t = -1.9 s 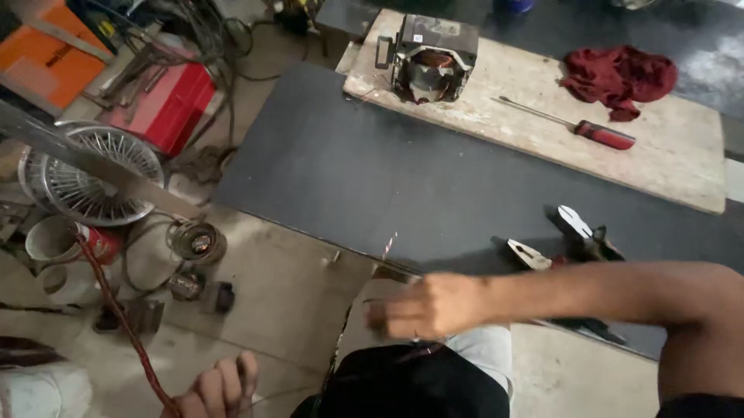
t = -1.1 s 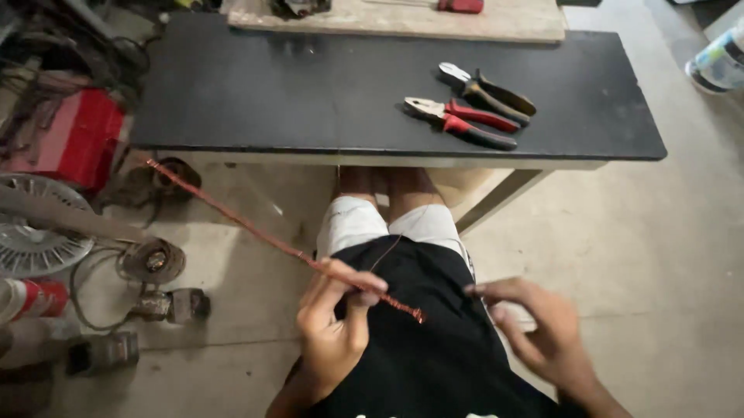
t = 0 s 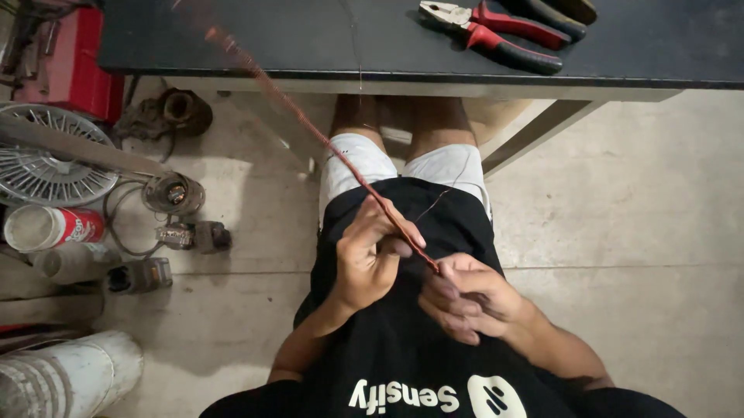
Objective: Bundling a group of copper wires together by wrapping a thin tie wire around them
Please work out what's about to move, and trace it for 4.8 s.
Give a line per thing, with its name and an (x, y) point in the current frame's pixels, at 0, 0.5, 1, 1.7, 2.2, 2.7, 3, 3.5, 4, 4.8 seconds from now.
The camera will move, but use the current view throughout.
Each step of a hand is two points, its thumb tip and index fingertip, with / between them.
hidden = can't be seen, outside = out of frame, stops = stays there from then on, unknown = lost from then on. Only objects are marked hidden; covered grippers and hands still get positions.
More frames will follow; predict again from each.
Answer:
twisted copper wire bundle: (328, 144) (316, 185) (321, 183) (322, 250) (330, 247) (329, 226) (309, 218) (309, 162) (320, 152) (307, 151)
thin copper tie wire: (442, 194) (418, 196) (419, 194) (441, 192) (444, 192) (437, 188) (418, 197) (413, 203) (381, 174) (367, 176)
left hand: (410, 250)/(425, 244) (413, 247)/(424, 241) (410, 243)/(423, 235) (429, 265)/(426, 258) (438, 267)/(433, 260) (426, 254)/(436, 232) (418, 251)/(432, 243) (418, 242)/(424, 245) (412, 229)/(418, 235) (408, 225)/(414, 230)
right hand: (446, 257)/(456, 290) (463, 248)/(437, 279) (440, 265)/(429, 253) (457, 268)/(445, 251) (466, 268)/(451, 254) (457, 257)/(439, 235) (453, 265)/(441, 258) (449, 250)/(469, 293) (444, 247)/(429, 276) (438, 232)/(451, 282)

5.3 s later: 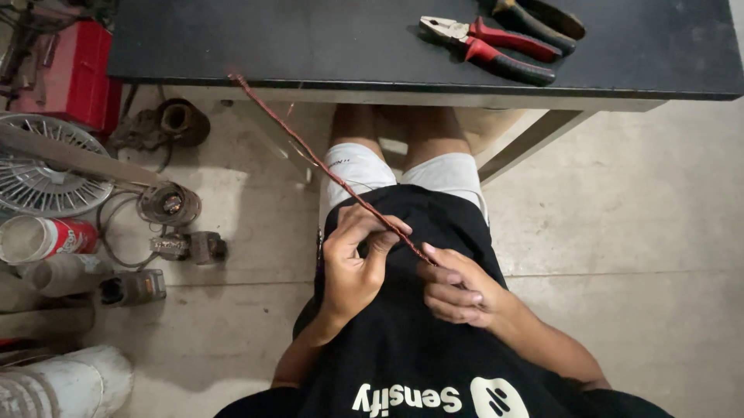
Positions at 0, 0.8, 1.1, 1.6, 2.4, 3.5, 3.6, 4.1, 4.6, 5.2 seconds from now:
twisted copper wire bundle: (328, 172) (308, 174) (332, 177) (309, 177) (314, 174) (329, 173) (325, 172) (331, 162) (317, 163) (324, 178)
thin copper tie wire: (355, 182) (328, 177) (287, 112) (285, 113) (282, 112) (291, 148) (288, 151) (285, 150) (283, 155) (289, 149)
right hand: (440, 242)/(459, 279) (425, 270)/(427, 254) (440, 246)/(465, 286) (440, 244)/(430, 290) (432, 235)/(444, 281) (430, 244)/(454, 281) (442, 246)/(421, 261) (435, 246)/(452, 284) (431, 254)/(420, 268) (436, 249)/(427, 257)

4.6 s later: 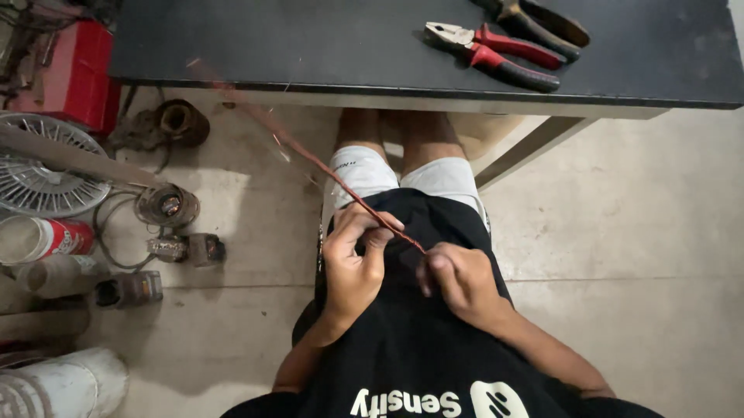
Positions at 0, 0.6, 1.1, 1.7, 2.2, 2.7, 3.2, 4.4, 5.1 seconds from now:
twisted copper wire bundle: (319, 164) (326, 178) (311, 207) (309, 202) (327, 208) (310, 186) (310, 177) (326, 254) (333, 251)
thin copper tie wire: (285, 156) (291, 149) (297, 155) (304, 160) (305, 160) (307, 163) (307, 158) (355, 185) (358, 188)
left hand: (394, 223)/(402, 231) (406, 228)/(413, 229) (411, 238)/(422, 234) (405, 239)/(416, 233) (403, 231)/(413, 226) (405, 234)/(415, 234) (403, 234)/(412, 233) (406, 250)/(408, 244) (414, 249)/(414, 240)
right hand: (434, 256)/(422, 269) (438, 251)/(429, 259) (447, 253)/(441, 261) (447, 253)/(432, 259) (437, 260)/(431, 249) (441, 240)/(457, 294) (439, 243)/(460, 283) (465, 245)/(447, 236) (457, 244)/(444, 234)

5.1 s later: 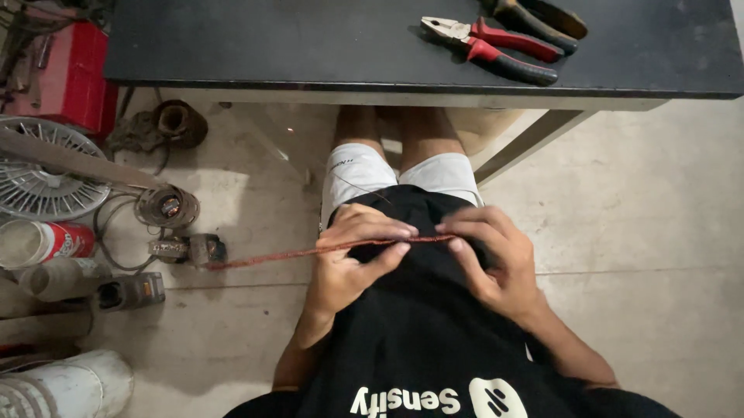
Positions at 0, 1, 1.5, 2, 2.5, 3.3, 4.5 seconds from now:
twisted copper wire bundle: (328, 248) (331, 275) (341, 248) (341, 224) (337, 177) (392, 162) (335, 170)
thin copper tie wire: (352, 185) (385, 185) (408, 180) (338, 165) (315, 171) (348, 185) (345, 184)
left hand: (409, 245)/(409, 236) (430, 255)/(425, 253) (426, 235)/(425, 228) (419, 243)/(424, 215) (424, 232)/(425, 221) (423, 243)/(420, 250) (414, 231)/(421, 232)
right hand: (453, 239)/(440, 229) (447, 252)/(434, 245) (446, 234)/(436, 224) (426, 251)/(428, 226) (433, 244)/(435, 228) (425, 264)/(420, 280) (435, 239)/(432, 263)

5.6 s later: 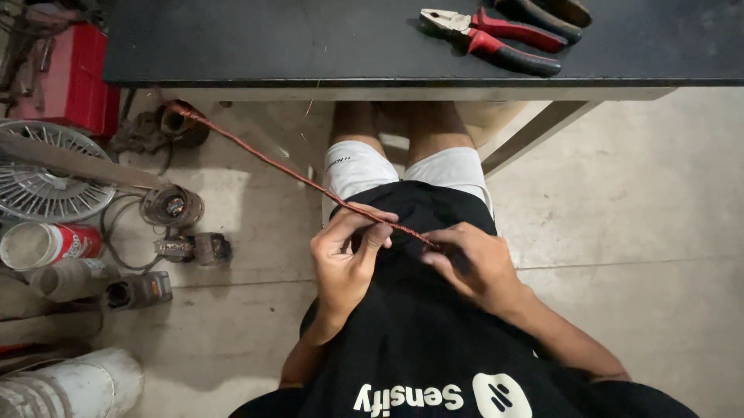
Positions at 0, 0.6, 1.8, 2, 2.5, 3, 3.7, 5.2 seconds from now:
twisted copper wire bundle: (305, 180) (307, 193) (300, 204) (307, 207) (301, 189) (300, 198) (297, 205) (297, 191)
thin copper tie wire: (325, 178) (335, 181) (331, 177) (330, 178) (331, 178) (330, 178) (340, 182) (343, 178)
right hand: (429, 256)/(428, 232) (447, 261)/(434, 235) (446, 241)/(432, 269) (440, 252)/(430, 236) (445, 245)/(454, 296) (437, 250)/(428, 231) (439, 231)/(458, 270) (440, 237)/(454, 274)

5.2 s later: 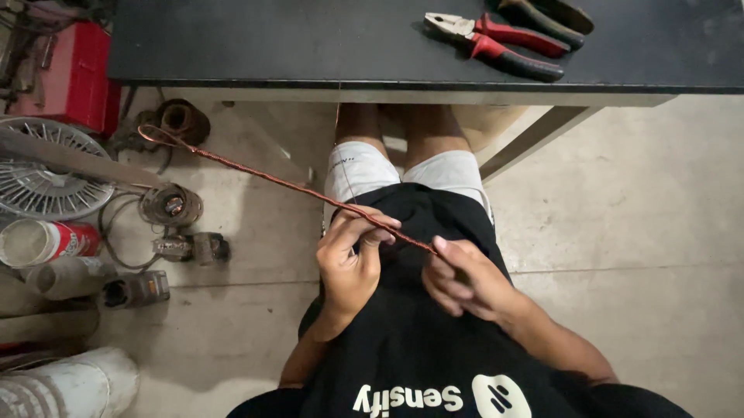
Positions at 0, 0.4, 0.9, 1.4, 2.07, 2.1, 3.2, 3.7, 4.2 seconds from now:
twisted copper wire bundle: (300, 189) (297, 191) (294, 181) (316, 174) (289, 202) (287, 207) (302, 175) (288, 194) (296, 196)
left hand: (386, 220)/(400, 227) (381, 217)/(395, 223) (381, 216)/(395, 225) (379, 215)/(391, 227) (371, 214)/(386, 219) (372, 215)/(387, 219) (382, 231)/(384, 222) (379, 226)/(389, 221) (377, 215)/(387, 217)
right hand: (443, 237)/(456, 274) (440, 249)/(425, 240) (433, 256)/(422, 246) (434, 240)/(451, 272) (431, 231)/(419, 247) (431, 227)/(421, 255) (423, 232)/(449, 267) (432, 225)/(461, 259) (433, 237)/(422, 252)

